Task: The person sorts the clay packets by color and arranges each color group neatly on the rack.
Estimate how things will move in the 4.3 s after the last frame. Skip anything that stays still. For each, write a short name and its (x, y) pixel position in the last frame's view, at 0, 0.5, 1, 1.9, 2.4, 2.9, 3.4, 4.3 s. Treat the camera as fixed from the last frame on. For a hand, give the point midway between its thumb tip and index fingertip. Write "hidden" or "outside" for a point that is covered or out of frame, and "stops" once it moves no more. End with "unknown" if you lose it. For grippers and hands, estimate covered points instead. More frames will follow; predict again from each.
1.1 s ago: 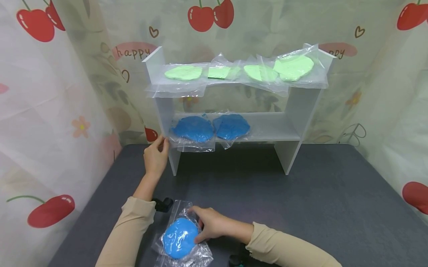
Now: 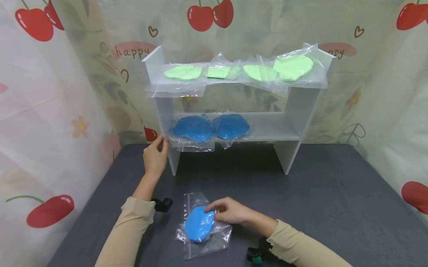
blue clay in a clear plastic bag: (200, 224) (206, 209) (212, 193) (233, 167) (250, 141) (267, 122) (271, 122) (271, 125)
right hand: (210, 212) (217, 198) (225, 184) (248, 159) (261, 140) (275, 127) (278, 127) (275, 130)

